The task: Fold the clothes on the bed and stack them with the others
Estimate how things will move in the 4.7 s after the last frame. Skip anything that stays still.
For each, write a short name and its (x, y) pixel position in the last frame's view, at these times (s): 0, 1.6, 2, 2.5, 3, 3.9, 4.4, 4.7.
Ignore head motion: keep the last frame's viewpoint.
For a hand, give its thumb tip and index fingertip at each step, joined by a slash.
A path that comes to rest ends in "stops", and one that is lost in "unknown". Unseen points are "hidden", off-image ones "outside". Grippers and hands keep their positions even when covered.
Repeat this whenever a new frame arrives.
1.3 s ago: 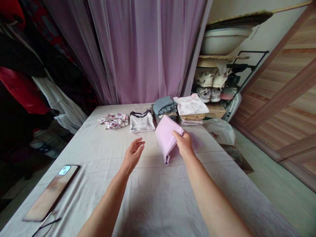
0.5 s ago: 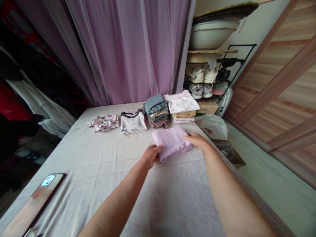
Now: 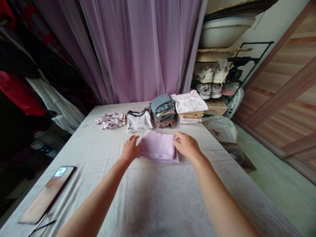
folded lilac garment: (158, 146) (158, 148) (156, 150) (153, 149) (145, 92) (161, 94) (160, 101) (159, 100)
left hand: (137, 146)/(140, 137) (145, 147)/(143, 146) (143, 149)/(143, 144) (131, 140)/(134, 141) (121, 143)/(127, 139) (123, 143)/(128, 139) stops
right hand: (172, 141)/(171, 135) (171, 148)/(174, 148) (169, 144)/(168, 149) (165, 145)/(164, 143) (152, 87)/(154, 86) (164, 89)/(166, 89) (168, 101)/(169, 104) (166, 104)/(168, 102)

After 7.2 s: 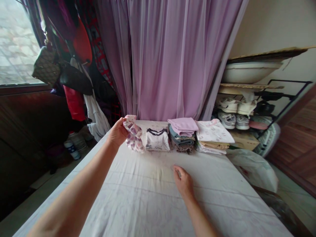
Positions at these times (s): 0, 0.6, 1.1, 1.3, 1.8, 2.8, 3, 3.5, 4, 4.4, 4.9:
white heart-print shorts: (133, 135) (154, 143) (162, 140) (151, 152) (141, 175) (170, 195) (168, 195) (168, 193) (168, 191) (170, 190) (168, 185)
left hand: (124, 118)/(126, 120) (139, 130)/(145, 126) (139, 129)/(141, 123) (137, 139)/(139, 137) (131, 168)/(127, 162) (148, 154)/(145, 156) (152, 151)/(150, 154) (148, 152)/(146, 143) (142, 169)/(142, 166) (144, 191)/(144, 179) (147, 203)/(147, 197)
right hand: (175, 171)/(172, 168) (166, 149)/(170, 137) (189, 133)/(186, 131) (156, 172)/(153, 173) (165, 165)/(167, 166) (187, 162)/(187, 160) (187, 167)/(188, 167) (192, 162)/(192, 160) (197, 170)/(195, 165) (205, 201)/(200, 200) (204, 213)/(192, 198)

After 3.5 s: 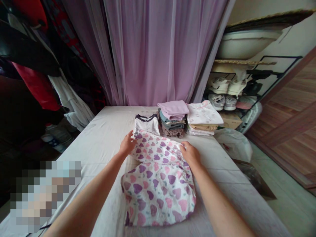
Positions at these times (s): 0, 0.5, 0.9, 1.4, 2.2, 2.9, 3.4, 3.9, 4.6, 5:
white heart-print shorts: (158, 176) (158, 176) (159, 175) (157, 171) (156, 163) (160, 177) (160, 164) (160, 167) (157, 168) (156, 170)
left hand: (137, 140)/(134, 131) (129, 158)/(131, 155) (132, 180)/(133, 168) (135, 192)/(136, 185) (131, 183)/(135, 180) (127, 176)/(126, 177) (142, 143)/(141, 142) (143, 145)/(143, 143) (120, 180)/(128, 180) (126, 155)/(127, 156)
right hand: (181, 145)/(181, 143) (185, 153)/(184, 148) (192, 181)/(188, 180) (190, 191)/(180, 179) (186, 170)/(186, 167) (199, 200)/(189, 190) (190, 164)/(188, 162) (188, 169)/(189, 170) (193, 184)/(185, 183) (194, 165)/(192, 162)

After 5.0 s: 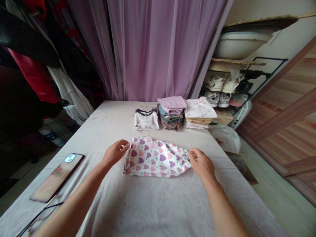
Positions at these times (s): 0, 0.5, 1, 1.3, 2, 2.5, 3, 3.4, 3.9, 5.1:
left hand: (129, 145)/(128, 146) (141, 159)/(141, 159) (154, 149)/(146, 154) (145, 142)/(148, 137) (136, 138)/(137, 132) (134, 148)/(133, 137) (128, 161)/(126, 164) (126, 163)/(121, 169) (125, 169)/(128, 168) (130, 142)/(130, 142)
right hand: (190, 153)/(188, 151) (185, 156)/(185, 155) (183, 155)/(183, 152) (186, 154)/(185, 154) (183, 155)/(185, 149) (185, 156)/(186, 150) (174, 172)/(171, 173) (176, 175)/(172, 176) (182, 173)/(174, 172) (175, 143)/(174, 140)

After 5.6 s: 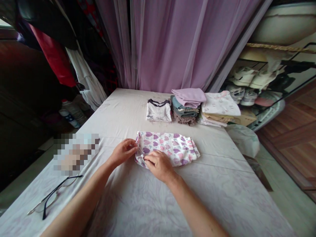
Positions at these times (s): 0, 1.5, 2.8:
left hand: (137, 147)/(137, 147) (138, 167)/(134, 166) (133, 165)/(138, 161)

